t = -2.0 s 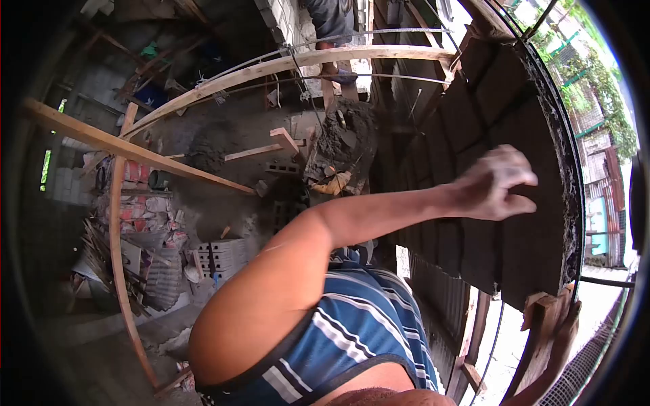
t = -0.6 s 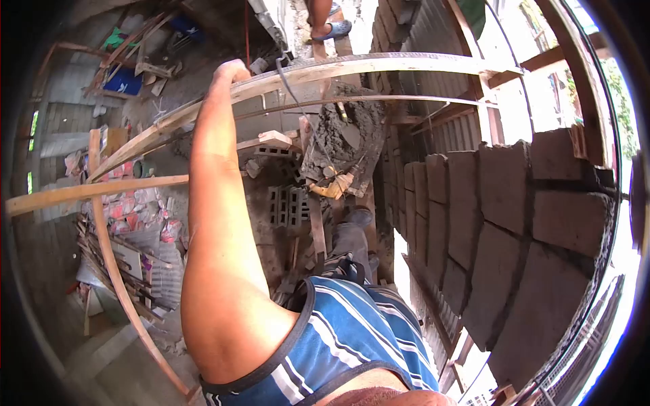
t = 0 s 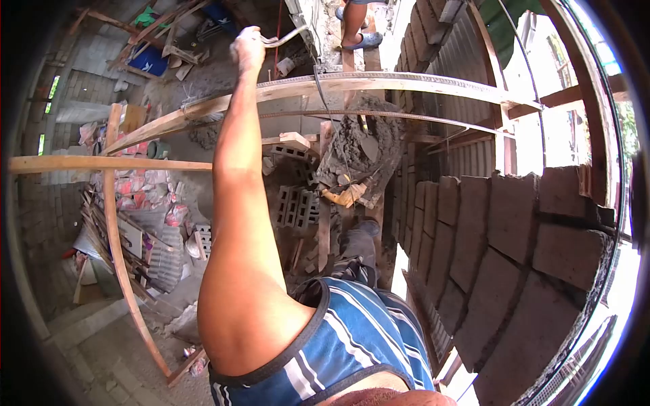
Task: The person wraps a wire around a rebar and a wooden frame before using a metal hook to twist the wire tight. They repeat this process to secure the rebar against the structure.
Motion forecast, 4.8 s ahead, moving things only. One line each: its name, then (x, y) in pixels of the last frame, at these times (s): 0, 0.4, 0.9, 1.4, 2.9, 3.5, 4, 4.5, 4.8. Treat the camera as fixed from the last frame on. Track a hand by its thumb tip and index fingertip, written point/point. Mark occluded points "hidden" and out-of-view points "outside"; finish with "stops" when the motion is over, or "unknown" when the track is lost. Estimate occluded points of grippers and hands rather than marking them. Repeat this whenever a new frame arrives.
bent rebar tying hook: (281, 41) (249, 38) (495, 255) (471, 274) (462, 282) (449, 277) stops
bundle of tie wires: (190, 101) (190, 101) (190, 101) (190, 85) (202, 62) (215, 85) (214, 83) (204, 91) (204, 91)
single piece of tie wire: hidden hidden hidden hidden hidden hidden hidden (210, 78) (191, 78)
left hand: (255, 29)/(256, 26) (187, 77)/(190, 66) (377, 199)/(385, 195) (207, 87)/(206, 82) (194, 76)/(191, 74) (209, 87)/(209, 82) (201, 81)/(203, 77) (194, 75)/(196, 73) (180, 69)/(179, 69)
right hand: (516, 391)/(513, 388) (483, 377)/(480, 352) (488, 233)/(463, 237) (447, 282)/(440, 290) (446, 290)/(440, 300) (437, 285)/(434, 292) (437, 290)/(433, 295) stops

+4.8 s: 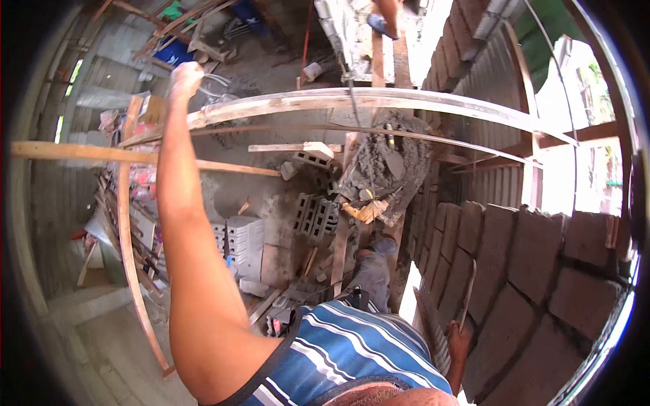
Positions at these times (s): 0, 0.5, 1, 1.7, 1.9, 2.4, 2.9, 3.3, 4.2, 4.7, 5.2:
bent rebar tying hook: (464, 313) (476, 325) (500, 405) outside outside outside outside outside hidden hidden hidden
single piece of tie wire: (211, 80) (433, 301) outside outside outside outside outside outside outside outside outside
left hand: (200, 69)/(198, 69) (424, 277)/(427, 278) outside outside outside outside outside outside unknown
right hand: (453, 322)/(449, 325) (469, 344)/(481, 329) outside outside outside outside outside outside outside unknown

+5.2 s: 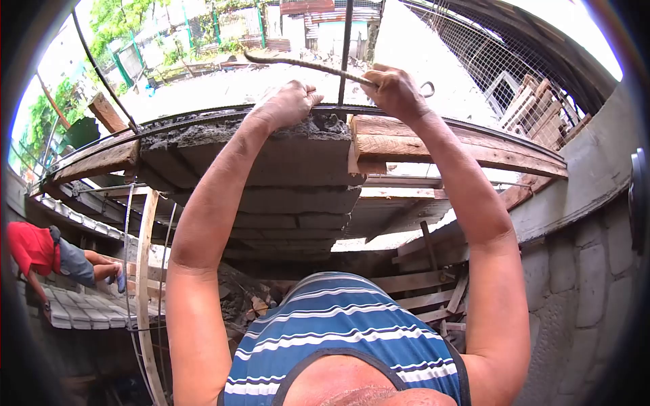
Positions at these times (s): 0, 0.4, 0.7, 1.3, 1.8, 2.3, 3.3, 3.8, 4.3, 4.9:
bent rebar tying hook: (350, 77) (333, 83) (326, 77) (327, 77) (337, 78) (351, 93) (348, 90) (336, 109) (341, 105) (337, 99)
single piece of tie wire: (323, 95) (328, 93) (335, 88) (335, 89) (341, 99) (339, 108) (343, 111) (329, 121) (337, 117) (338, 113)
left hand: (322, 93)/(314, 87) (325, 88)/(317, 90) (329, 87)/(325, 87) (325, 86)/(327, 84) (332, 104)/(328, 95) (332, 121)/(334, 98) (333, 109)/(336, 100) (332, 110)/(338, 106) (330, 109)/(335, 106) (284, 46)/(287, 49)
right hand: (366, 82)/(366, 80) (353, 85)/(356, 82) (344, 81)/(352, 82) (343, 88)/(346, 86) (350, 91)/(348, 90) (370, 97)/(366, 90) (362, 103)/(368, 102) (334, 119)/(350, 110) (342, 114)/(353, 107) (348, 114)/(353, 111)

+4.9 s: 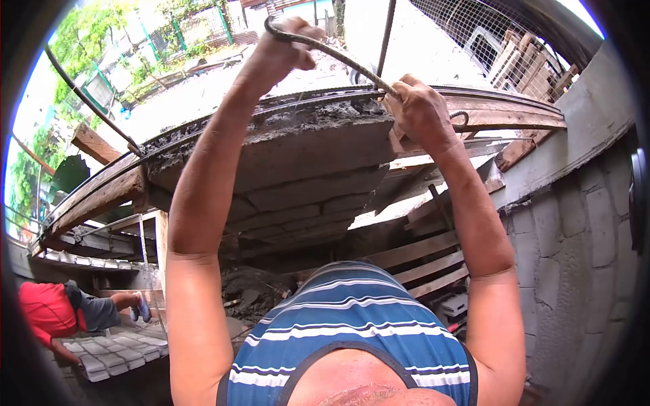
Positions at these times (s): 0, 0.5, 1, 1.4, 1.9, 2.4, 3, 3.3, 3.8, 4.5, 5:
bent rebar tying hook: (376, 81) (381, 83) (388, 72) (386, 68) (386, 62) (383, 90) (473, 173) (444, 199) (450, 189) (456, 199) (451, 206)
single piece of tie wire: (379, 95) (383, 93) (381, 93) (380, 93) (379, 93) (378, 105) (376, 102) (377, 101) (379, 106) stops
left hand: (317, 28)/(317, 31) (284, 69)/(277, 64) (376, 97)/(377, 83) (378, 99)/(378, 80) (378, 100)/(371, 75) (378, 95)/(373, 82) (391, 89)/(380, 79) (395, 89)/(382, 80) (393, 89)/(377, 83) (396, 96)/(375, 87) (395, 90)/(376, 85)
right hand: (391, 95)/(394, 92) (393, 92)/(393, 89) (393, 83)/(402, 85) (390, 82)/(401, 87) (393, 74)/(402, 74) (390, 107)/(395, 112) (475, 203)/(469, 218) (457, 215)/(461, 220) (456, 204)/(464, 211) (458, 219)/(473, 213) (453, 221)/(468, 222)

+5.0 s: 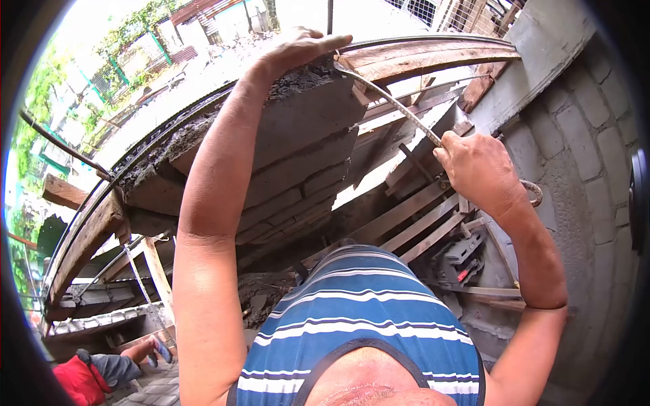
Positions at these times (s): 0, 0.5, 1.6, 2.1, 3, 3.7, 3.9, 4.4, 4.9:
bent rebar tying hook: (432, 136) (418, 141) (411, 148) (386, 160) (403, 153) (392, 152) (381, 157) (377, 158) (356, 166)
right hand: (438, 149)/(453, 147) (426, 159)/(438, 162) (417, 157)/(426, 164) (390, 173)/(393, 188) (412, 165)/(418, 173) (398, 163)/(403, 174) (385, 168)/(384, 186) (378, 170)/(380, 187) (363, 171)/(361, 199)

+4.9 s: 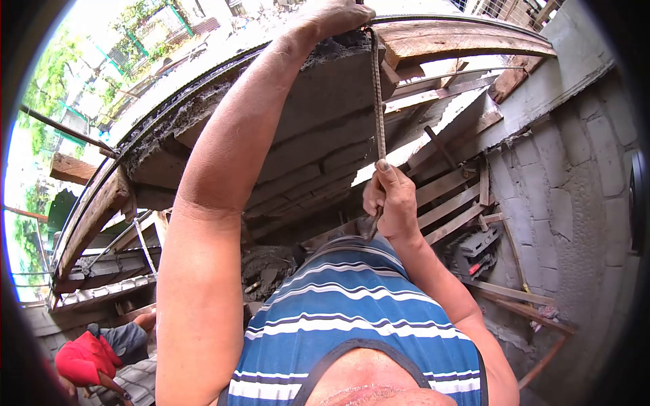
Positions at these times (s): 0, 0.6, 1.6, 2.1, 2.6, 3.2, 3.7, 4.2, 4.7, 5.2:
bent rebar tying hook: (381, 150) (354, 164) (410, 144) (409, 143) (403, 138) (394, 143) (390, 140) (439, 119) (453, 105) (412, 137)
left hand: (366, 14)/(355, 21) (364, 14)/(358, 19) (367, 17)/(365, 23) (350, 19)/(351, 20) (352, 20)/(355, 20) (355, 23)/(357, 27) (356, 21)/(354, 23) (378, 39)/(350, 30) (372, 39)/(356, 27) (356, 31)/(353, 25)
right hand: (388, 157)/(383, 187) (378, 162)/(369, 197) (413, 156)/(405, 179) (411, 152)/(407, 180) (405, 148)/(405, 172) (394, 154)/(389, 179) (389, 151)/(382, 174) (441, 131)/(450, 144) (459, 113)/(467, 126) (420, 146)/(416, 175)

